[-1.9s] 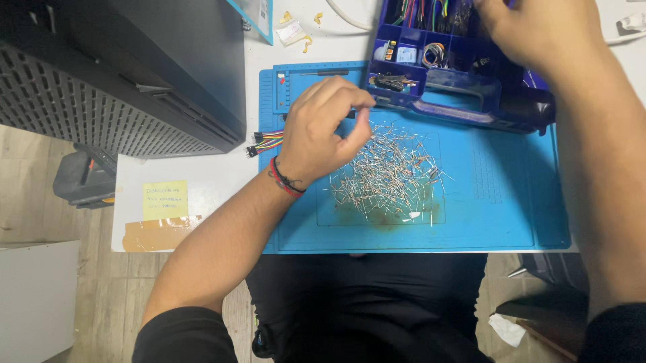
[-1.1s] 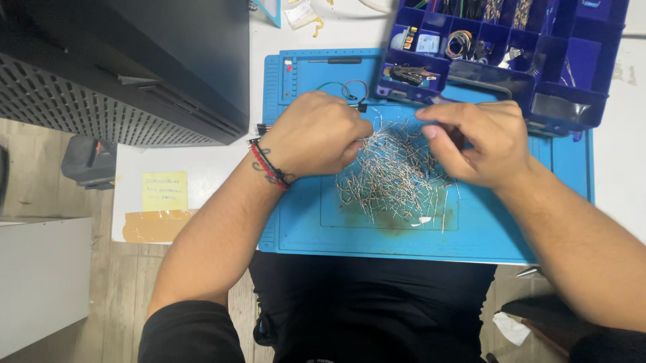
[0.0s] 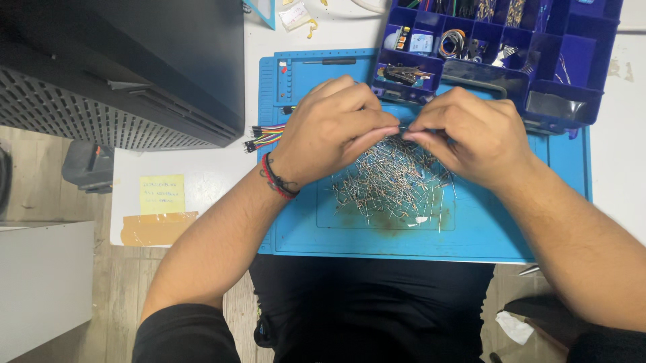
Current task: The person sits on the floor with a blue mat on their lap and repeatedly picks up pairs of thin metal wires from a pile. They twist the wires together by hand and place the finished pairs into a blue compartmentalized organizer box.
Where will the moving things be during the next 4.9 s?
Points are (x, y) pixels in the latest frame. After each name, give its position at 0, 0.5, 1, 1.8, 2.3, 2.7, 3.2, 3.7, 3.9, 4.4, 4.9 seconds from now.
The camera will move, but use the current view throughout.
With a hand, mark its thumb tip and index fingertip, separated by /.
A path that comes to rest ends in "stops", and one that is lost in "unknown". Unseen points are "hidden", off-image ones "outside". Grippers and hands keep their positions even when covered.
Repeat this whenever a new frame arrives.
thin metal resistor wire: (404, 127) (404, 132) (404, 128) (407, 134) (415, 134) (413, 129) (525, 15) hidden hidden hidden hidden
left hand: (395, 129)/(395, 125) (395, 129)/(396, 127) (396, 130)/(395, 126) (401, 131)/(408, 129) (406, 138)/(411, 132) (399, 127)/(407, 125) (372, 87)/(379, 85) (369, 86)/(375, 84) (352, 70)/(361, 64) (335, 83)/(362, 66) (341, 107)/(341, 87)
right hand: (406, 126)/(411, 127) (409, 125)/(414, 130) (410, 127)/(414, 125) (397, 148)/(419, 117) (413, 136)/(422, 137) (419, 130)/(429, 130) (526, 24)/(535, 32) (510, 8)/(555, 29) (537, 13)/(564, 16) (490, 54)/outside (490, 49)/outside

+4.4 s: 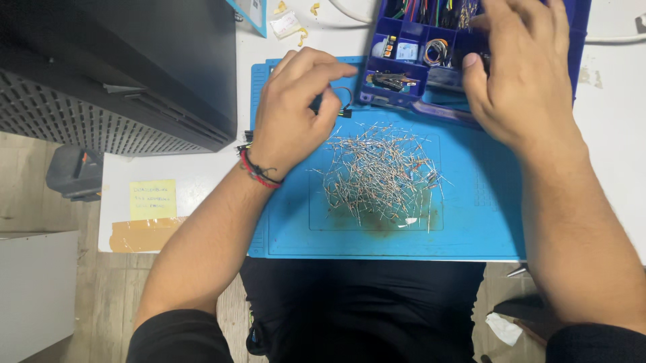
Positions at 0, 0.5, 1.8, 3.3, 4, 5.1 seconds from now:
reddish-brown jumper wire: (346, 94) (340, 95) (361, 116) (385, 124) (405, 111) (391, 123)
left hand: (325, 89)/(351, 73) (332, 113)/(331, 93) (363, 104)/(368, 86) (378, 125)/(389, 114) (387, 134)/(402, 130) (382, 122)/(389, 118)
right hand: (471, 63)/outside (470, 58)/outside (403, 128)/(393, 117) (390, 142)/(387, 135) (402, 121)/(402, 113) (403, 115)/(402, 108)

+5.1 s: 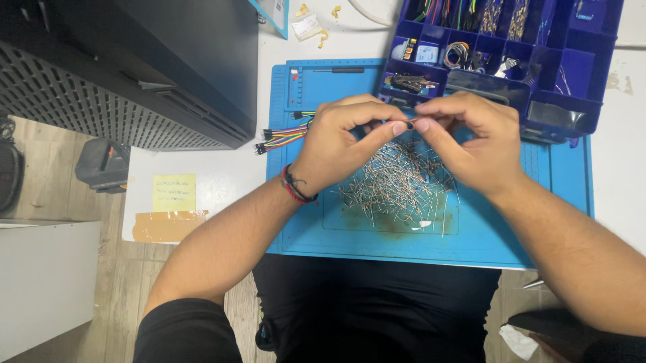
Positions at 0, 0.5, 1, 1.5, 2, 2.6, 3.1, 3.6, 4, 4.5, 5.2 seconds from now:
reddish-brown jumper wire: (410, 123) (409, 124) (407, 121) (407, 120) (453, 61) (452, 57) (452, 54) (451, 56) (451, 56) (451, 57) (456, 53)
left hand: (400, 123)/(407, 119) (399, 126)/(404, 122) (401, 122)/(406, 117) (401, 124)/(403, 103) (397, 114)/(396, 69) (300, 39)/(277, 8) (309, 45)/(294, 17) (321, 51)/(310, 24) (311, 53)/(309, 27) (318, 76)/(323, 56) (331, 120)/(321, 121)
right hand: (421, 117)/(420, 110) (420, 124)/(420, 114) (411, 121)/(410, 120) (410, 119)/(410, 116) (458, 68)/(458, 67) (473, 54)/(458, 47) (469, 60)/(452, 60) (468, 77)/(453, 54) (457, 77)/(453, 50) (458, 83)/(459, 48) (411, 119)/(404, 114)

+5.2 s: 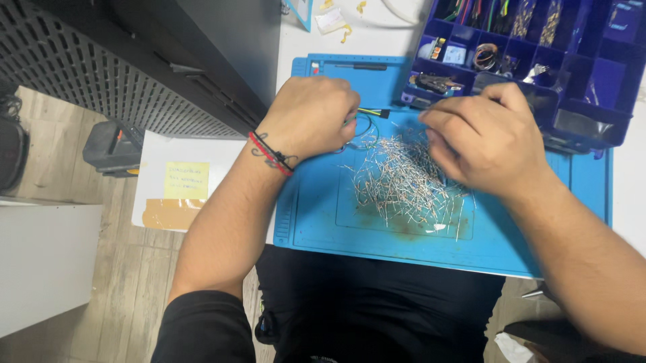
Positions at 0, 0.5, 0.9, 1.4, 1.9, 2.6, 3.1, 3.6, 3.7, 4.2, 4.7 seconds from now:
green jumper wire: (368, 132) (397, 131) (384, 128) (433, 122) (430, 102) (417, 126) (439, 149) (426, 122) (422, 115) (439, 123) hidden
left hand: (349, 121)/(339, 121) (384, 113)/(371, 111) (376, 129)/(373, 120) (379, 137)/(365, 109) (409, 125)/(419, 125) (406, 105)/(423, 90) (424, 157)/(434, 152) (415, 136)/(438, 118) (414, 127)/(434, 107) (421, 139)/(439, 123) (423, 142)/(433, 140)
right hand: (433, 124)/(428, 118) (409, 147)/(397, 130) (411, 145)/(396, 142) (466, 113)/(452, 121) (460, 120)/(453, 113) (418, 173)/(405, 169) (477, 129)/(484, 131) (450, 124)/(454, 124) (428, 142)/(440, 143) (435, 130)/(441, 128) (425, 144)/(437, 133)

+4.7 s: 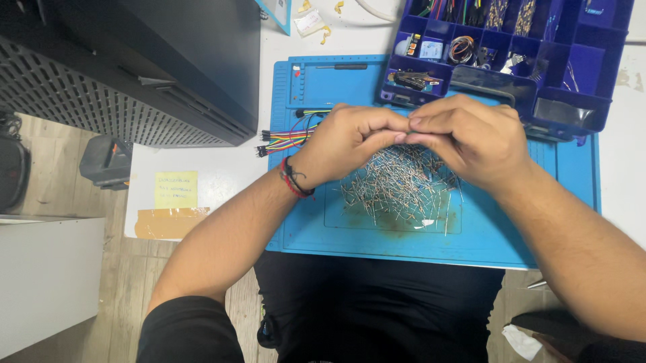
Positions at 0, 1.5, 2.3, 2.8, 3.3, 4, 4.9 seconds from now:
green jumper wire: hidden (414, 118) (415, 115) (408, 113) (442, 70) (454, 44) (455, 46)
left hand: (404, 135)/(414, 133) (396, 117)/(409, 109) (400, 116)/(411, 107) (399, 118)/(402, 104) (402, 120)/(403, 87) (398, 115)/(399, 91) (382, 98)/(385, 82)
right hand: (406, 138)/(417, 126) (415, 127)/(424, 98) (425, 111)/(425, 114) (413, 116)/(419, 101) (441, 77)/(453, 62) (464, 59)/(461, 31) (476, 51)/(459, 38)

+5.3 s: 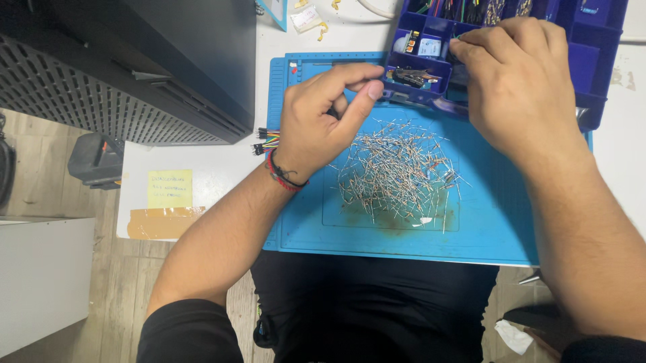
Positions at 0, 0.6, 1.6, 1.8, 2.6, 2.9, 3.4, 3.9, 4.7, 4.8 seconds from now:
thin metal resistor wire: hidden hidden hidden hidden hidden hidden (379, 144) (400, 134) (411, 136) (410, 138)
left hand: (377, 88)/(379, 71) (378, 89)/(381, 73) (380, 94)/(384, 80) (380, 93)/(384, 80) (380, 93)/(385, 79) (386, 104)/(387, 92) (373, 149)/(365, 149) (381, 133)/(380, 137) (403, 133)/(404, 133) (404, 133)/(404, 134)
right hand: (470, 59)/(454, 45) (469, 61)/(455, 46) (464, 63)/(456, 25) (458, 69)/(456, 41) (458, 65)/(458, 55) (458, 68)/(459, 56) (460, 56)/(459, 54) (418, 129)/(424, 108) (410, 131)/(421, 136) (409, 131)/(421, 139)

